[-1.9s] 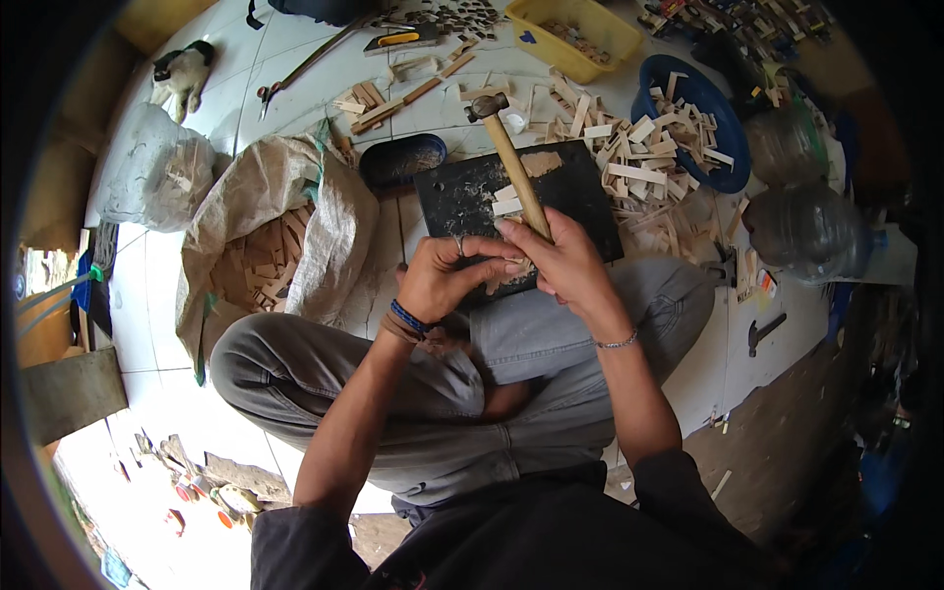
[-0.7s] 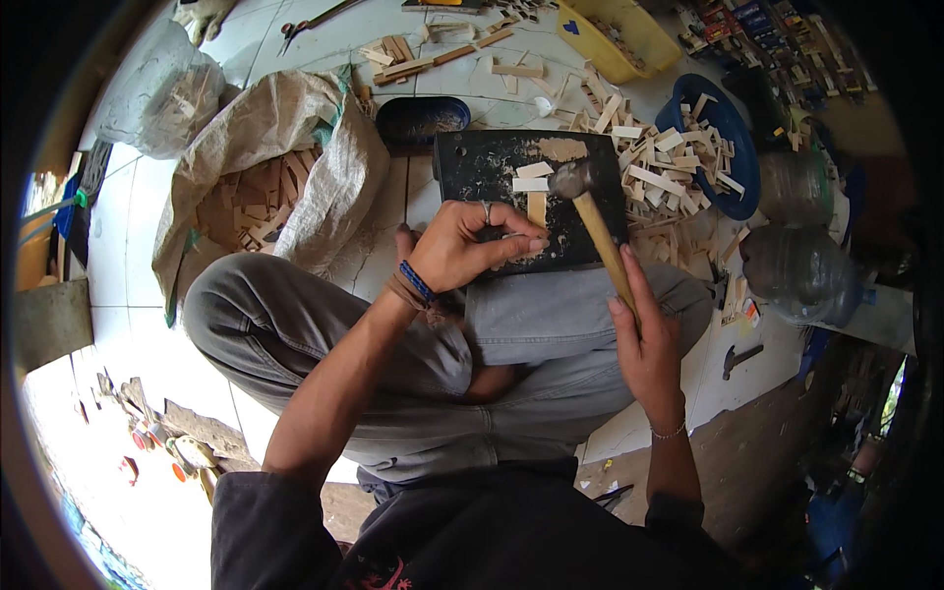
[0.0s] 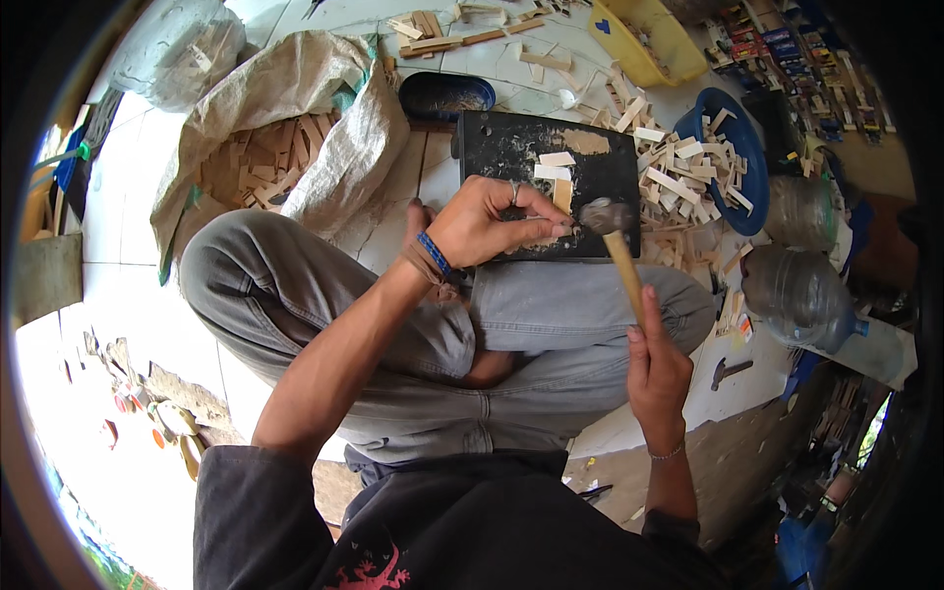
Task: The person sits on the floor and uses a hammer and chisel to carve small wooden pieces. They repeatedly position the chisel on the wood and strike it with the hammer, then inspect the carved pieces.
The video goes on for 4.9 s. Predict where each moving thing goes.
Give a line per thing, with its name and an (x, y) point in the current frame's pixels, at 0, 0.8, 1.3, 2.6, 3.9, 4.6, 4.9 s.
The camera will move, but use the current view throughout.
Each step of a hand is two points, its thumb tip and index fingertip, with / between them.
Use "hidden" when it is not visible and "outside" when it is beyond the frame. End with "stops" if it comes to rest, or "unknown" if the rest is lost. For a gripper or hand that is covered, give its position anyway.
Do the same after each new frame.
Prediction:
wooden-handled hammer: (630, 280) (618, 272) (632, 283) (572, 184) (615, 262) (651, 279) (658, 276)
assembly of joined wooden slats: (562, 201) (560, 200) (560, 205) (535, 203) (554, 224) (584, 246) (584, 242)
left hand: (554, 233)/(561, 227) (552, 232)/(564, 207) (556, 230)/(564, 178) (543, 231)/(520, 170) (550, 245)/(545, 210) (569, 262)/(570, 239) (570, 258)/(572, 241)
right hand: (628, 332)/(641, 287) (622, 325)/(638, 279) (629, 335)/(645, 288) (531, 231)/(547, 223) (622, 325)/(633, 273) (663, 343)/(664, 289) (662, 343)/(670, 290)

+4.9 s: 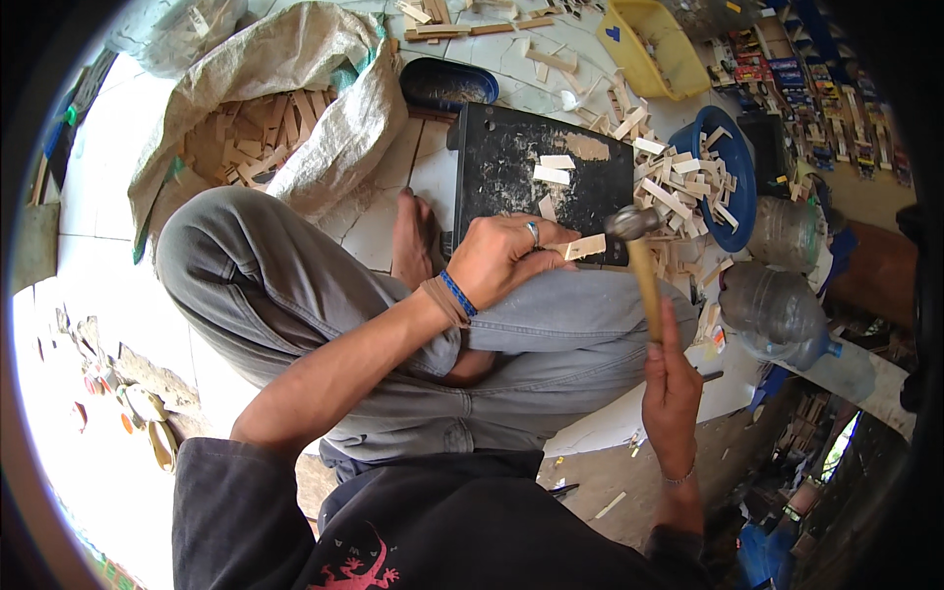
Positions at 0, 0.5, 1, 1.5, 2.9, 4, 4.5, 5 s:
wooden-handled hammer: (649, 288) (660, 292) (624, 289) (649, 299) (624, 218) stops
assembly of joined wooden slats: (580, 248) (580, 242) (574, 244) (579, 240) (555, 234) (520, 199) (541, 233) (540, 236)
short pale wooden slat: (547, 208) (547, 208) (547, 208) (547, 208) hidden (548, 219) (570, 235) (567, 240)
left hand: (564, 263)/(567, 245) (568, 261)/(573, 235) (563, 253)/(564, 234) (566, 256)/(571, 231) (555, 259)/(551, 210) (505, 192)/(506, 164) (538, 248)/(543, 216) (541, 253)/(556, 216)
right hand: (647, 353)/(660, 302) (641, 347)/(662, 301) (634, 345)/(649, 299) (641, 345)/(656, 308) (580, 252)/(582, 215) (541, 232)/(557, 223) (578, 245)/(577, 230) (572, 245)/(567, 232)

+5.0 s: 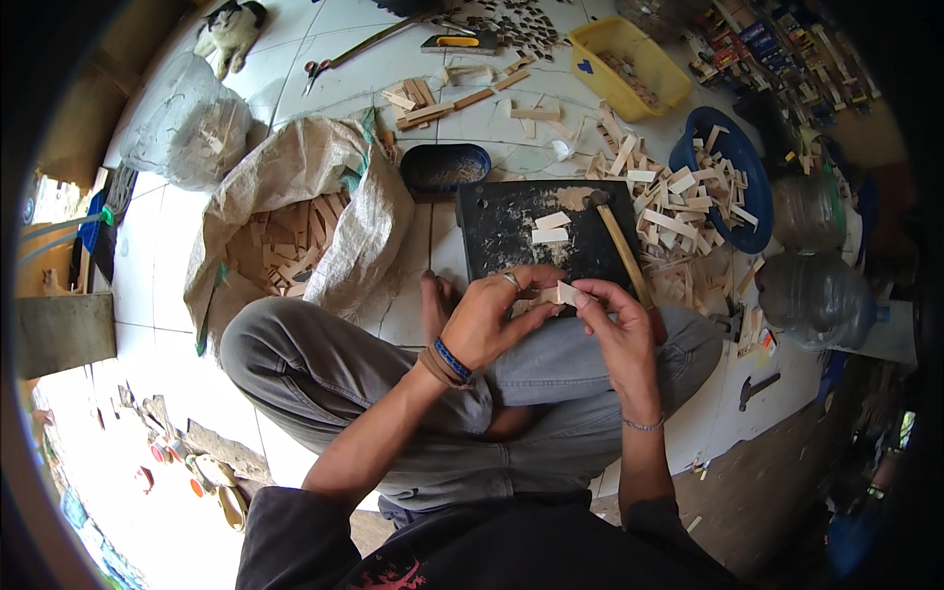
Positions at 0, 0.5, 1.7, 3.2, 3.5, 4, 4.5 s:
left hand: (548, 312)/(556, 275) (551, 311)/(559, 281) (553, 317)/(551, 292) (523, 246)/(530, 232) (530, 260)/(541, 247) (551, 286)/(553, 270) (553, 288)/(557, 277)

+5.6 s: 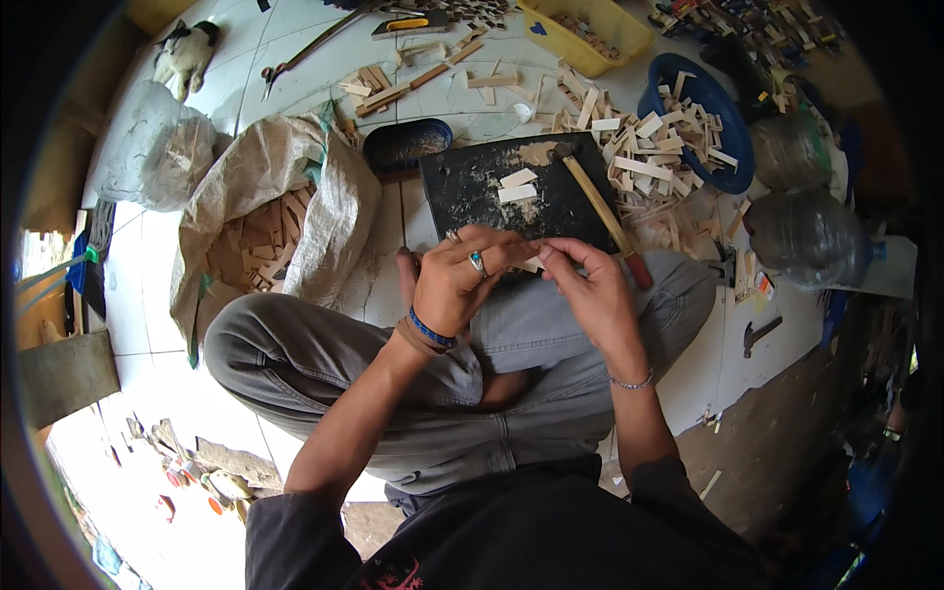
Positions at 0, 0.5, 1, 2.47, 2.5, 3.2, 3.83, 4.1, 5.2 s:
wooden-handled hammer: (602, 209) (597, 208) (601, 284) (556, 213) (556, 213) (558, 210) (558, 204) (558, 204) (554, 211)
left hand: (512, 266)/(530, 248) (515, 257)/(506, 226) (521, 260)/(504, 233) (514, 255)/(506, 232) (514, 255)/(507, 233) (532, 270)/(522, 227) (530, 266)/(523, 225) (532, 268)/(525, 231) (525, 262)/(532, 247)
right hand: (541, 250)/(533, 247) (604, 235)/(618, 210) (631, 343)/(627, 292) (546, 261)/(549, 270) (543, 259)/(547, 272) (551, 255)/(553, 276) (556, 251)/(558, 274) (556, 250)/(559, 275) (552, 252)/(551, 271)

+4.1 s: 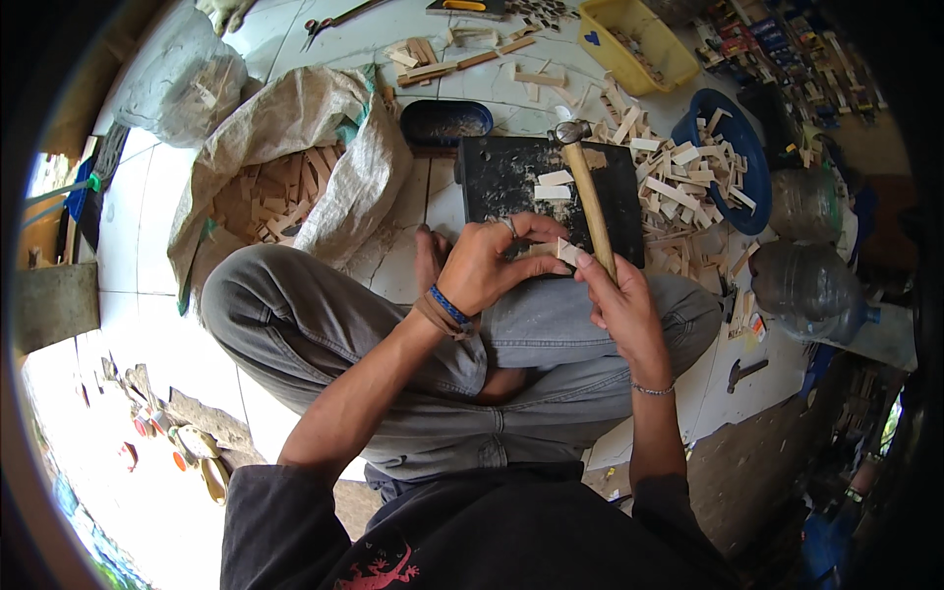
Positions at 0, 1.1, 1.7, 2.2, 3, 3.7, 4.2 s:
wooden-handled hammer: (593, 211) (588, 216) (632, 288) (647, 298) (621, 295) (668, 296) (612, 297)
assembly of joined wooden slats: (544, 249) (557, 263) (557, 264) (557, 264) (560, 263) (545, 248) (544, 250)
right hand: (583, 254)/(580, 280) (579, 256)/(573, 274) (644, 348)/(656, 295) (639, 363)/(653, 314) (633, 358)/(640, 309) (645, 362)/(664, 317) (623, 364)/(631, 316)

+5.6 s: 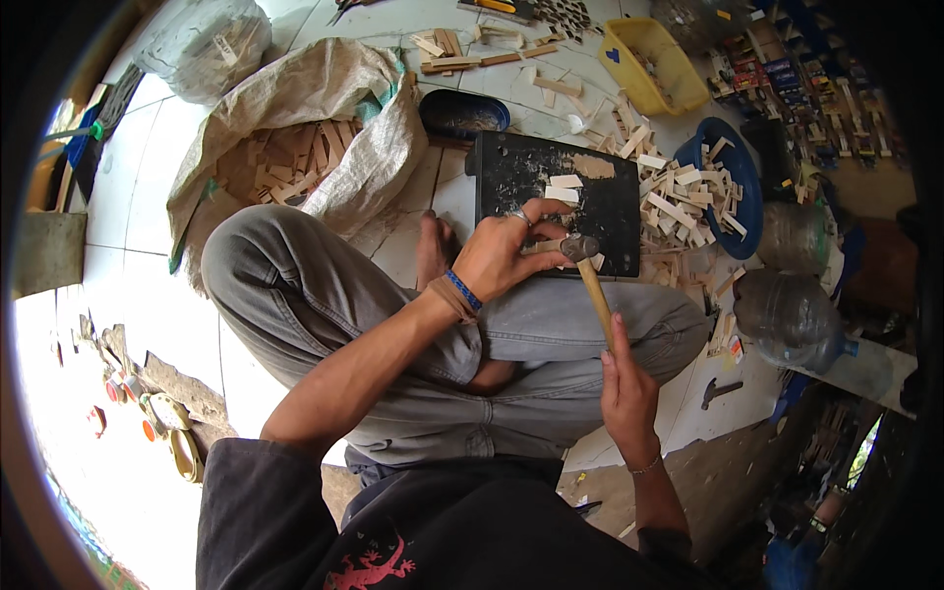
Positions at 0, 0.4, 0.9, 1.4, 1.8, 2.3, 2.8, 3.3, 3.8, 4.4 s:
wooden-handled hammer: (599, 299) (717, 301) (610, 305) (629, 313) (628, 248) (656, 238) stops
assembly of joined wooden slats: (547, 246) (550, 246) (549, 249) (548, 250) (554, 260) (540, 267) (541, 261) (534, 257) (563, 227) (693, 216)
short pale wooden slat: (590, 258) (585, 252) (578, 252) (583, 253) (569, 206) (544, 205) (535, 219) (535, 203) (582, 237) (694, 214)
left hand: (564, 260)/(561, 209) (563, 262)/(561, 209) (564, 262)/(562, 212) (563, 265)/(562, 213) (550, 229)/(549, 191) (528, 216)/(542, 190) (532, 227)/(546, 208) (533, 216)/(549, 204) (551, 240)/(559, 210) (539, 229)/(550, 202)
right hand: (605, 359)/(620, 315) (674, 365)/(710, 325) (615, 355)/(627, 312) (623, 360)/(635, 324) (631, 291)/(649, 260) (587, 252)/(599, 235) (572, 236)/(570, 231) (568, 233)/(563, 229) (574, 251)/(574, 224) (686, 218)/(691, 204)

